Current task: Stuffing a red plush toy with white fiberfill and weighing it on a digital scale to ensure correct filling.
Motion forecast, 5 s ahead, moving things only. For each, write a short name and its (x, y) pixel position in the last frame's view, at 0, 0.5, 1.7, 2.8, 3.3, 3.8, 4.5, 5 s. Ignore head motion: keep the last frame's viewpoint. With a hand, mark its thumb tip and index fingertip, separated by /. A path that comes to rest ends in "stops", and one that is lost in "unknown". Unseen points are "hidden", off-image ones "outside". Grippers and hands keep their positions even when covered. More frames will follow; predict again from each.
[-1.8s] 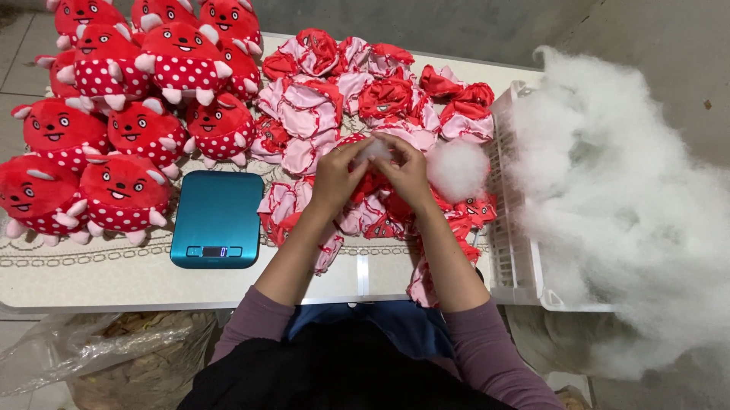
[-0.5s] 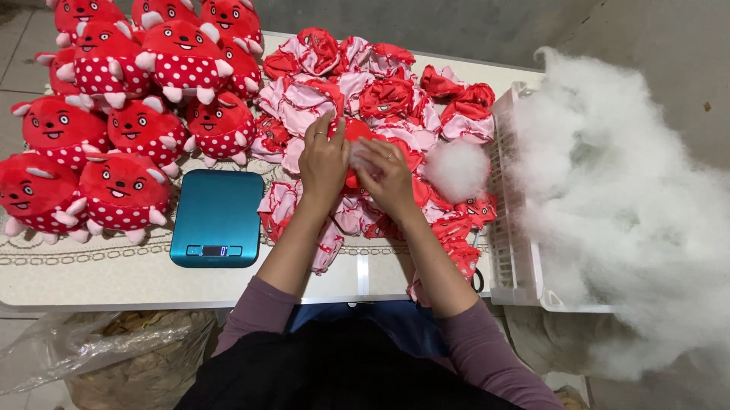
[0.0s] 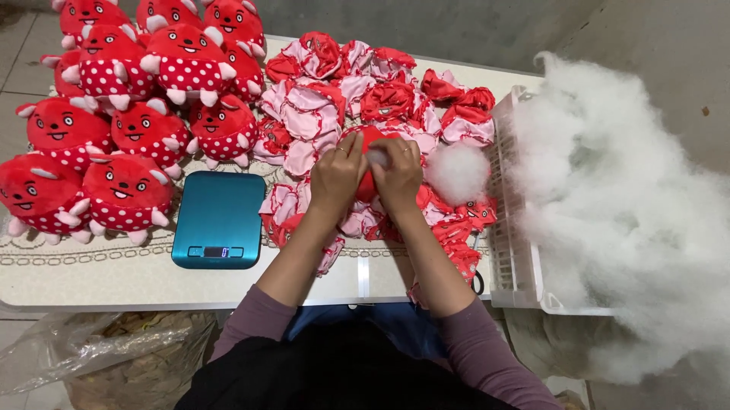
red polka-dot plush toy: (366, 159) (370, 156) (365, 146) (368, 148) (370, 140) (356, 137) (369, 135) (363, 145)
left hand: (358, 154)/(361, 135) (362, 155)/(363, 135) (351, 146)/(347, 104) (366, 159)/(365, 130) (358, 158)/(358, 121) (335, 143)/(340, 112) (362, 181)/(367, 122) (354, 161)/(351, 121)
right hand: (374, 162)/(371, 146) (383, 152)/(384, 144) (362, 147)/(371, 111) (377, 146)/(369, 126) (365, 147)/(386, 111) (347, 166)/(352, 120) (359, 150)/(360, 138) (366, 153)/(370, 118)

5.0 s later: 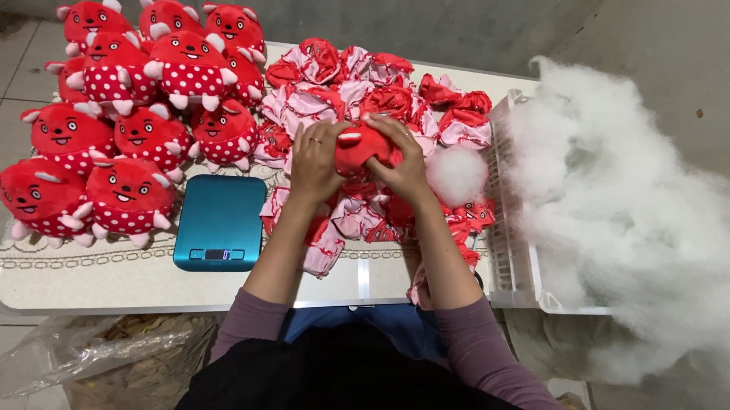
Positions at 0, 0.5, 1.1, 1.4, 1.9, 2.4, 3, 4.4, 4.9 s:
left hand: (353, 164)/(349, 124) (358, 144)/(361, 139) (344, 146)/(349, 140) (348, 158)/(359, 140) (347, 141)/(353, 140) (345, 157)/(358, 142) (341, 154)/(351, 129) (351, 143)/(347, 145) (339, 143)/(342, 141)
right hand: (364, 156)/(368, 121) (363, 157)/(365, 131) (356, 160)/(341, 138) (379, 157)/(368, 137) (360, 161)/(357, 133) (370, 161)/(367, 150) (385, 195)/(368, 149) (366, 157)/(360, 144) (352, 160)/(351, 139)

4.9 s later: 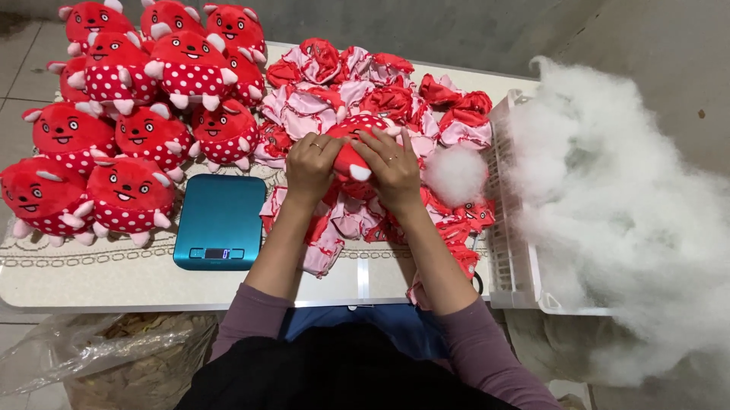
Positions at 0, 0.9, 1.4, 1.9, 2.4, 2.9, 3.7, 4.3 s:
left hand: (340, 143)/(343, 141) (350, 154)/(359, 129) (343, 149)/(355, 132) (343, 153)/(343, 129) (368, 159)/(350, 120) (393, 177)/(391, 150) (382, 162)/(379, 127) (382, 170)/(377, 144)
right hand: (353, 160)/(352, 139) (376, 160)/(366, 146) (358, 169)/(355, 132) (365, 168)/(369, 132) (371, 156)/(372, 134) (383, 150)/(381, 121) (379, 157)/(373, 146) (378, 144)/(372, 130)

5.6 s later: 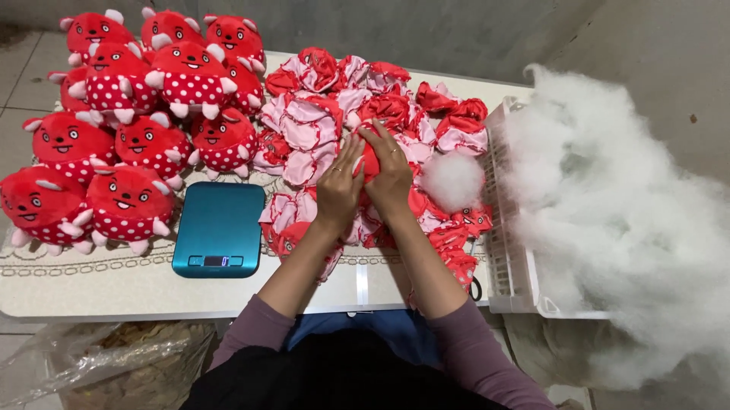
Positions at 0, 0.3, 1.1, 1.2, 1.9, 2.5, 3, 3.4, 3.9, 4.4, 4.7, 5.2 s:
left hand: (364, 164)/(364, 144) (360, 161)/(359, 141) (353, 155)/(353, 134) (362, 161)/(362, 140) (365, 170)/(370, 147) (348, 171)/(368, 150) (341, 170)/(362, 129) (343, 167)/(347, 132) (349, 165)/(356, 140) (343, 152)/(353, 136) (346, 172)/(349, 134) (338, 160)/(352, 147)
right hand: (364, 159)/(362, 132) (361, 156)/(359, 134) (361, 167)/(363, 148) (366, 160)/(367, 142) (375, 152)/(377, 129) (372, 154)/(370, 149) (359, 172)/(361, 137) (364, 173)/(348, 144) (361, 177)/(371, 135) (356, 190)/(350, 149) (368, 192)/(361, 162) (354, 170)/(351, 140)

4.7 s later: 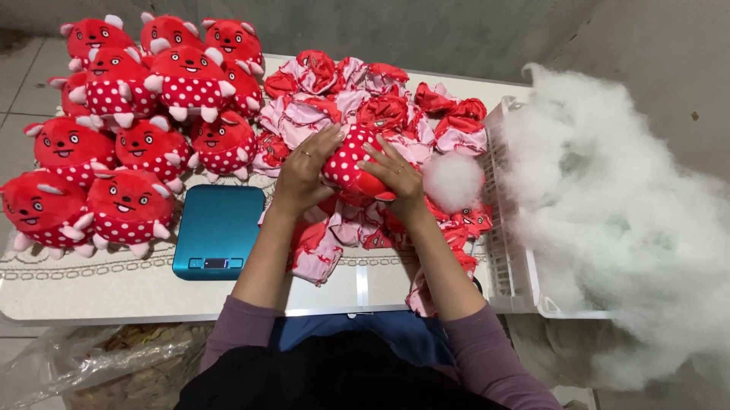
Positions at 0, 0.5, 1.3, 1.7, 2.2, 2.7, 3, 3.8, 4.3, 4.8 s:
red polka-dot plush toy: (356, 159) (354, 162) (350, 160) (349, 160) (347, 164) (356, 144) (352, 151) (314, 152) (245, 179) (247, 152)
left hand: (342, 174)/(344, 137) (334, 162)/(348, 150) (337, 163)/(337, 138) (323, 163)/(337, 148) (335, 159)/(332, 138) (341, 157)/(319, 132) (349, 168)/(331, 133) (308, 167)/(298, 132) (249, 197)/(237, 164) (178, 259)/(158, 265)
right hand: (363, 194)/(356, 165) (351, 172)/(347, 143) (360, 175)/(346, 156) (339, 190)/(347, 148) (344, 200)/(341, 152) (373, 170)/(386, 137) (356, 176)/(374, 138) (329, 173)/(335, 133) (256, 206)/(249, 152) (251, 171)/(275, 136)

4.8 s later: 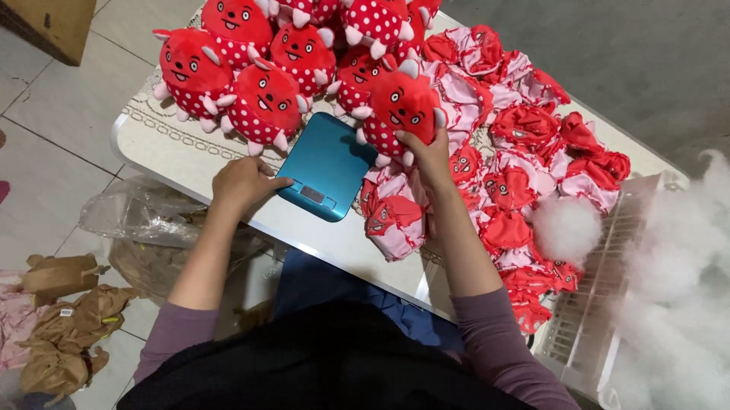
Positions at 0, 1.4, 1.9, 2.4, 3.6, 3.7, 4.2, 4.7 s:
red polka-dot plush toy: (399, 112) (393, 105) (381, 104) (359, 105) (348, 120) (347, 127) (339, 144) (337, 148)
left hand: (291, 183)/(269, 178) (367, 124)/(364, 72) (358, 123)/(354, 78) (360, 121)/(334, 69) (331, 131)/(346, 121) (330, 139)/(341, 128) (323, 150)/(341, 141) (314, 155)/(340, 142)
right hand: (397, 132)/(430, 106) (400, 124)/(418, 98) (384, 130)/(397, 107) (342, 146)/(375, 104) (356, 174)/(348, 133) (351, 176)/(349, 134) (355, 174)/(339, 155) (358, 173)/(339, 156)

